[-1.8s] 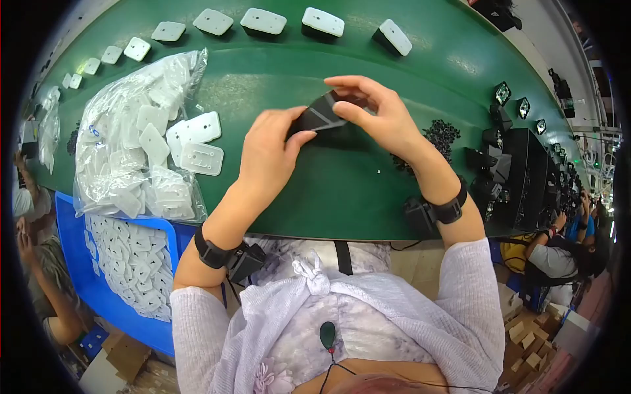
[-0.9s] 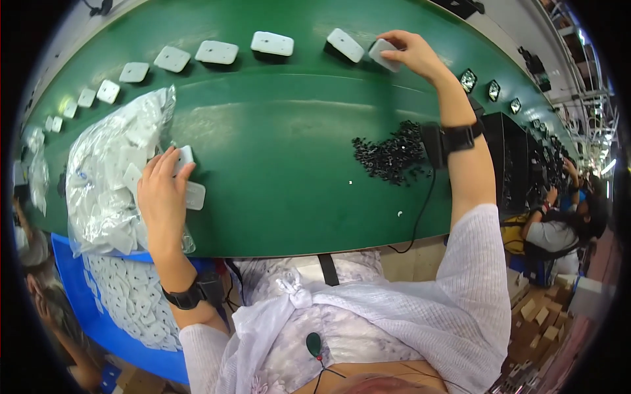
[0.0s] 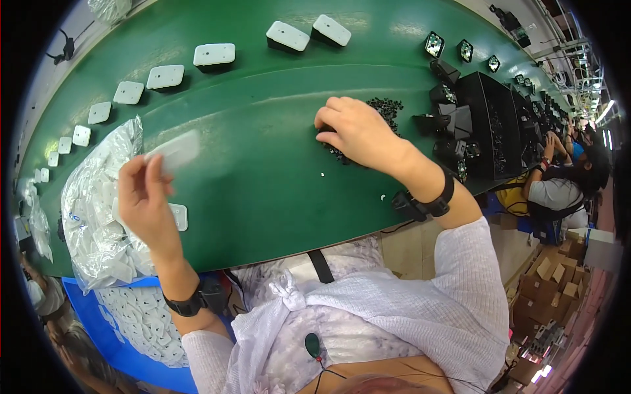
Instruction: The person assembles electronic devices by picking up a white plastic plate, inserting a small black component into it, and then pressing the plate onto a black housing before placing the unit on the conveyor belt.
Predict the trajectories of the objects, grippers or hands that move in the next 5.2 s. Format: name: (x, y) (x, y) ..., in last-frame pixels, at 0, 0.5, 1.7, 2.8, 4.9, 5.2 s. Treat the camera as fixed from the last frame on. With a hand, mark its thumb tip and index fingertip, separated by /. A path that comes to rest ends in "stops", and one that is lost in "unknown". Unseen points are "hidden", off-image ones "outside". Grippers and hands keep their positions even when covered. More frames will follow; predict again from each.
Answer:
white plastic plate: (175, 151) (254, 113) (273, 122) (279, 124) (232, 139) (220, 150)
small black pin: hidden (313, 108) (297, 115) hidden (226, 136) (217, 143)
left hand: (155, 157)/(151, 156) (244, 114)/(240, 100) (266, 128)/(271, 117) (275, 135)/(285, 122) (209, 121)/(216, 120) (207, 127)/(208, 125)
right hand: (323, 137)/(325, 124) (314, 112)/(314, 107) (304, 107)/(299, 105) (297, 132)/(292, 116) (383, 131)/(381, 92) (428, 127)/(425, 104)

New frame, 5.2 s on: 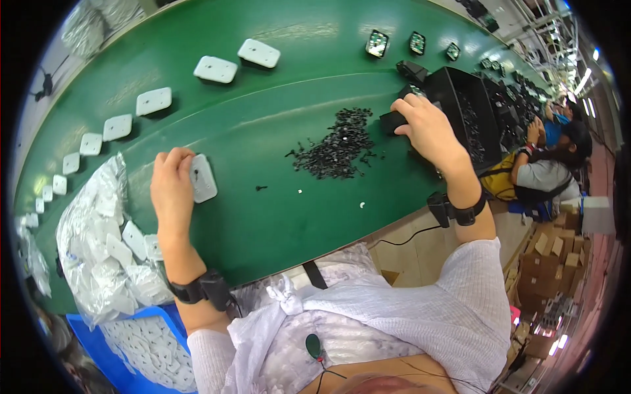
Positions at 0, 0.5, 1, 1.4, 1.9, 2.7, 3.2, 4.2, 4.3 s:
white plastic plate: (201, 178) (199, 180) (196, 193) hidden hidden (233, 123) (295, 55) (268, 59) (268, 59)
white plastic plate: (153, 246) (153, 246) (153, 246) (153, 246) (153, 246) (153, 246) (168, 244) (245, 176) (245, 170)
black plastic housing: (395, 121) (244, 134) (240, 131) (203, 189) (205, 183) (237, 99) (289, 59) (265, 67) (265, 67)
small black pin: (197, 171) (204, 172) (222, 172) hidden hidden hidden hidden hidden hidden
left hand: (186, 157)/(187, 155) (213, 186)/(187, 166) (208, 193)/(202, 161) (198, 206)/(203, 172) (217, 201)/(206, 167) (190, 221)/(177, 205) (164, 245)/(143, 238) (240, 175)/(237, 157) (252, 173)/(251, 156)
right hand: (400, 130)/(394, 108) (266, 125)/(239, 131) (269, 124)/(250, 108) (242, 170)/(215, 161) (240, 165)/(213, 153) (266, 101)/(257, 63) (300, 52)/(285, 41) (262, 160)/(262, 149) (261, 157)/(262, 146)

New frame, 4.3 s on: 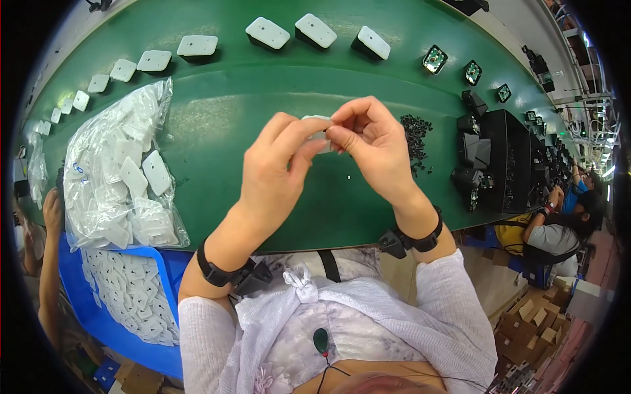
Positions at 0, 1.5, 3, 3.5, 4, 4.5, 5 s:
white plastic plate: (317, 134) (323, 121) (268, 136) (280, 126) hidden hidden hidden
black plastic housing: (435, 60) (435, 60) (398, 50) (336, 95) (282, 130) (285, 131) (293, 118)
small black pin: (326, 129) (315, 130) (265, 133) (279, 121) hidden hidden hidden
left hand: (314, 141)/(322, 124) (312, 136)/(311, 130) (271, 148)/(254, 118) (272, 140)/(264, 101) (247, 150)/(268, 116) (256, 158)/(274, 123) (276, 139)/(270, 106)
right hand: (331, 129)/(334, 119) (324, 136)/(330, 136) (401, 47)/(410, 39) (356, 103)/(349, 77) (307, 134)/(290, 109) (311, 137)/(287, 117) (303, 117)/(288, 95)

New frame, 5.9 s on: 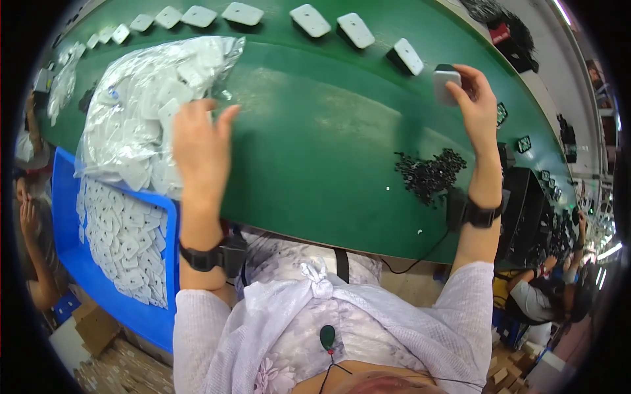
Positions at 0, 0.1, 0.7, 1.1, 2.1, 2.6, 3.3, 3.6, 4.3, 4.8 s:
white plastic plate: (447, 87) (448, 82) (455, 78) (445, 67) stops
white plastic plate: hidden hidden (201, 97) (355, 114) (369, 137) (372, 141) (374, 137) (379, 131) (380, 132) (382, 142)
left hand: (234, 107)/(212, 105) (209, 109)/(180, 114) (192, 101)/(190, 98) (335, 109)/(351, 89) (368, 135)/(373, 127) (367, 137)/(370, 130) (363, 136)/(370, 131) (367, 136)/(370, 124) (368, 137)/(366, 134) (368, 145)/(367, 145)
right hand: (449, 81)/(454, 65) (448, 76)/(448, 64) (443, 80)/(445, 75) (395, 152)/(399, 148) (378, 135)/(380, 133) (382, 140)/(382, 134) (383, 145)/(387, 142) (382, 145)/(388, 142) (375, 143)/(381, 147) (375, 151)/(382, 144)

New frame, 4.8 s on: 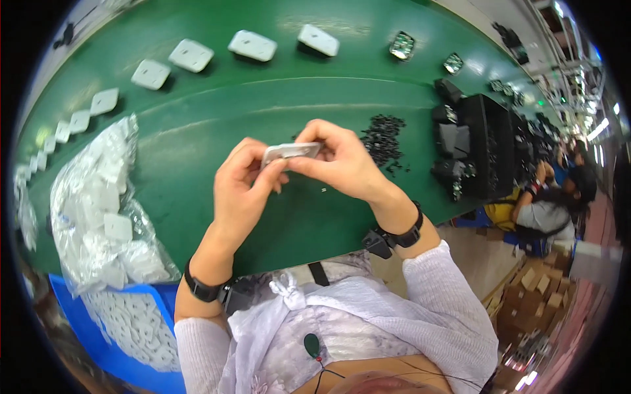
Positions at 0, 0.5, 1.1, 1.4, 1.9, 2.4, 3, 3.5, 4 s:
white plastic plate: (292, 153) (248, 153) (226, 151) (247, 144) (245, 155) hidden hidden (262, 132) hidden
black plastic housing: (444, 114) (444, 114) (415, 87) (329, 101) (253, 149) (242, 159) (253, 136) (266, 144) (245, 142)
small black pin: hidden (239, 150) (220, 149) (245, 144) hidden hidden hidden hidden hidden
left hand: (281, 162)/(281, 162) (219, 137)/(231, 131) (234, 149)/(201, 130) (237, 162)/(231, 123) (221, 169)/(219, 130) (220, 183)/(239, 146) (243, 154)/(236, 124) (251, 135)/(253, 127) (245, 154)/(239, 125)
right hand: (291, 163)/(298, 151) (338, 129)/(341, 92) (403, 89)/(406, 73) (344, 97)/(338, 78) (284, 148)/(260, 122) (271, 160)/(246, 140) (261, 128)/(247, 108) (267, 114)/(257, 106) (273, 157)/(260, 134)

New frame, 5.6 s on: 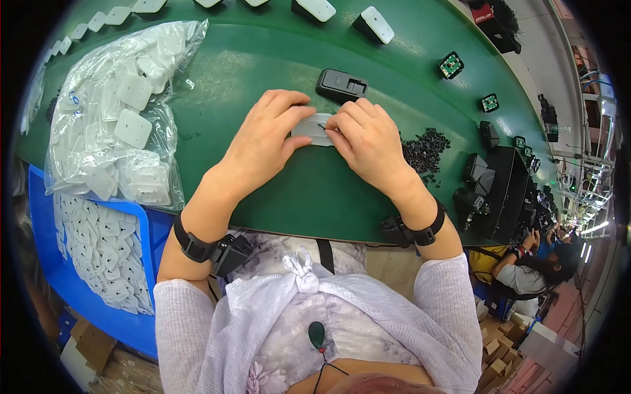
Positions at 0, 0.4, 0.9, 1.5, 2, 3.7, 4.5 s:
black plastic housing: (342, 86) (342, 86) (342, 86) (342, 86) (343, 86) (343, 85) (316, 129)
left hand: (304, 134)/(310, 111) (316, 126)/(304, 130) (317, 122)/(305, 119) (301, 143)/(305, 117) (303, 141)/(308, 116) (302, 142)/(306, 118) (272, 144)/(300, 115)
right hand: (334, 131)/(338, 126) (327, 138)/(329, 132) (336, 132)/(338, 128) (335, 133)/(333, 127) (350, 104)/(349, 77) (355, 118)/(348, 108) (335, 140)/(319, 115)

